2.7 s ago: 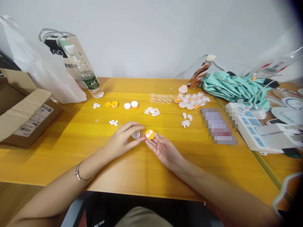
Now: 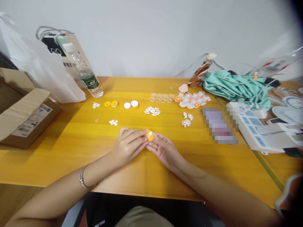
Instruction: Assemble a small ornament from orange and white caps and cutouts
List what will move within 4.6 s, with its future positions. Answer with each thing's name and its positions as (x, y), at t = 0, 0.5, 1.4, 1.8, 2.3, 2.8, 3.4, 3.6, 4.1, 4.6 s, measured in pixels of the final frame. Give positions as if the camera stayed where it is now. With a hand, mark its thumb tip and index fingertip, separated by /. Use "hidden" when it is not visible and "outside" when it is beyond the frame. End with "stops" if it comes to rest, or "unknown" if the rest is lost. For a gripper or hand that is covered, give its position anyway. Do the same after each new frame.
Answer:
white round cap: (137, 134) (137, 134) (144, 134) (143, 132) (144, 132) (145, 134) (147, 137) (147, 137) (147, 136) (147, 139)
left hand: (145, 143)/(148, 139) (144, 143)/(146, 130) (144, 140)/(145, 131) (142, 137)/(147, 127) (143, 136)/(146, 127) (145, 138)/(146, 129) (147, 142)/(148, 133) (147, 141)/(148, 132) (147, 142)/(147, 133) (146, 144)/(150, 134)

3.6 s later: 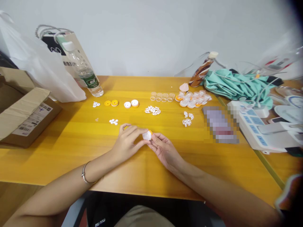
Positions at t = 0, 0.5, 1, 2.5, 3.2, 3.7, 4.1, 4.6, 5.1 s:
right hand: (154, 135)/(153, 135) (154, 136)/(153, 136) (154, 135)/(153, 137) (151, 138)/(150, 135) (154, 136)/(151, 134) (152, 137)/(150, 135) (152, 136)/(147, 137) (153, 133)/(147, 134) (153, 134)/(149, 134)

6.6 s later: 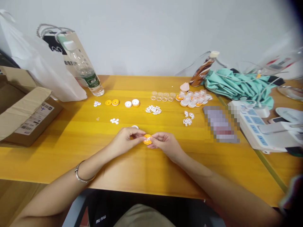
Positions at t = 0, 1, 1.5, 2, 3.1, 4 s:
white round cap: (135, 127) (141, 131) (139, 128) (139, 128) (144, 131) (146, 135)
orange round cap: (148, 139) (149, 134) (150, 132) (151, 131) (151, 132) (150, 134)
left hand: (145, 137)/(146, 135) (140, 137)/(141, 126) (138, 128)/(142, 122) (138, 129)/(142, 121) (143, 137)/(147, 126) (144, 141)/(151, 130)
right hand: (148, 138)/(149, 140) (153, 134)/(151, 135) (155, 133)/(152, 133) (155, 132)/(152, 132) (154, 134)/(152, 134) (150, 139)/(149, 137)

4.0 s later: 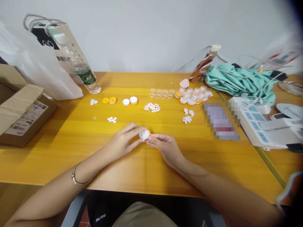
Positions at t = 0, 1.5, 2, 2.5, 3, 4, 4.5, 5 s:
white perforated cutout: hidden (192, 112) (191, 111) (185, 111) (178, 111) (152, 122) (148, 124) (149, 125)
white perforated cutout: hidden hidden hidden hidden hidden (139, 119) (145, 124) (147, 126)
left hand: (143, 140)/(150, 129) (144, 141)/(149, 130) (144, 139)/(148, 127) (147, 145)/(150, 130) (144, 111)/(147, 110) (141, 122)/(140, 119) (143, 126)/(147, 122) (144, 129)/(149, 122)
right hand: (149, 138)/(147, 136) (147, 139)/(146, 134) (189, 108)/(189, 109) (185, 112)/(183, 114) (180, 112)/(178, 112) (152, 121)/(153, 118) (147, 129)/(147, 121) (148, 128)/(148, 120)

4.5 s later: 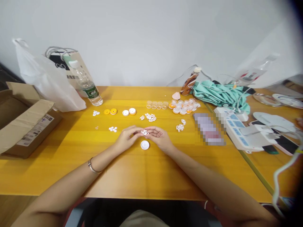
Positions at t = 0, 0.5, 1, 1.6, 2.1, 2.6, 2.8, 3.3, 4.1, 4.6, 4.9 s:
white perforated cutout: (142, 117) (142, 117) (142, 117) (142, 117) (142, 117) (142, 117) (142, 117) (143, 119) (144, 134) (145, 135) (147, 136)
left hand: (142, 134)/(145, 131) (143, 137)/(147, 131) (143, 137)/(147, 133) (145, 139)/(148, 134) (143, 135)/(146, 133) (142, 132)/(143, 134) (142, 123)/(142, 121) (144, 121)/(144, 119) (144, 138)/(148, 133) (145, 138)/(148, 134) (146, 140)/(151, 136)

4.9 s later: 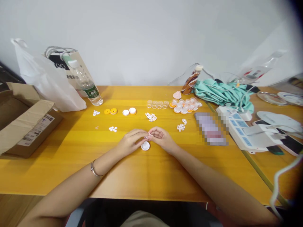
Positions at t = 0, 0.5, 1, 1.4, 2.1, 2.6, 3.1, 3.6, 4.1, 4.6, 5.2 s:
white round cap: (145, 146) (145, 146) (145, 146) (146, 145) (147, 144) (146, 142) (148, 136) (148, 133) (149, 132) (149, 133) (146, 138)
white perforated cutout: (149, 135) (148, 133) (142, 132) (144, 140) (147, 144) (146, 141) (148, 135) (148, 132) (149, 131) (148, 133) (146, 137)
white perforated cutout: (147, 136) (147, 133) (141, 131) hidden hidden hidden hidden hidden hidden hidden hidden
clear plastic cap: (149, 104) (149, 104) (149, 104) (149, 104) (149, 104) (149, 104) (149, 104) (149, 104) (150, 105) (141, 118) (141, 130)
left hand: (146, 140)/(151, 136) (146, 136)/(147, 130) (143, 133)/(141, 130) (145, 142)/(147, 140) (146, 144)/(148, 145) (145, 143)/(148, 141) (145, 140)/(147, 134) (143, 131)/(144, 125) (151, 106)/(153, 99) (140, 116)/(140, 109) (140, 133)/(138, 125)
right hand: (148, 137)/(150, 134) (148, 136)/(151, 132) (148, 138)/(149, 132) (146, 151)/(147, 142) (145, 149)/(148, 143) (145, 147)/(145, 141) (146, 143)/(146, 135) (148, 137)/(148, 130) (150, 136)/(148, 128) (148, 139)/(147, 129) (145, 143)/(143, 134)

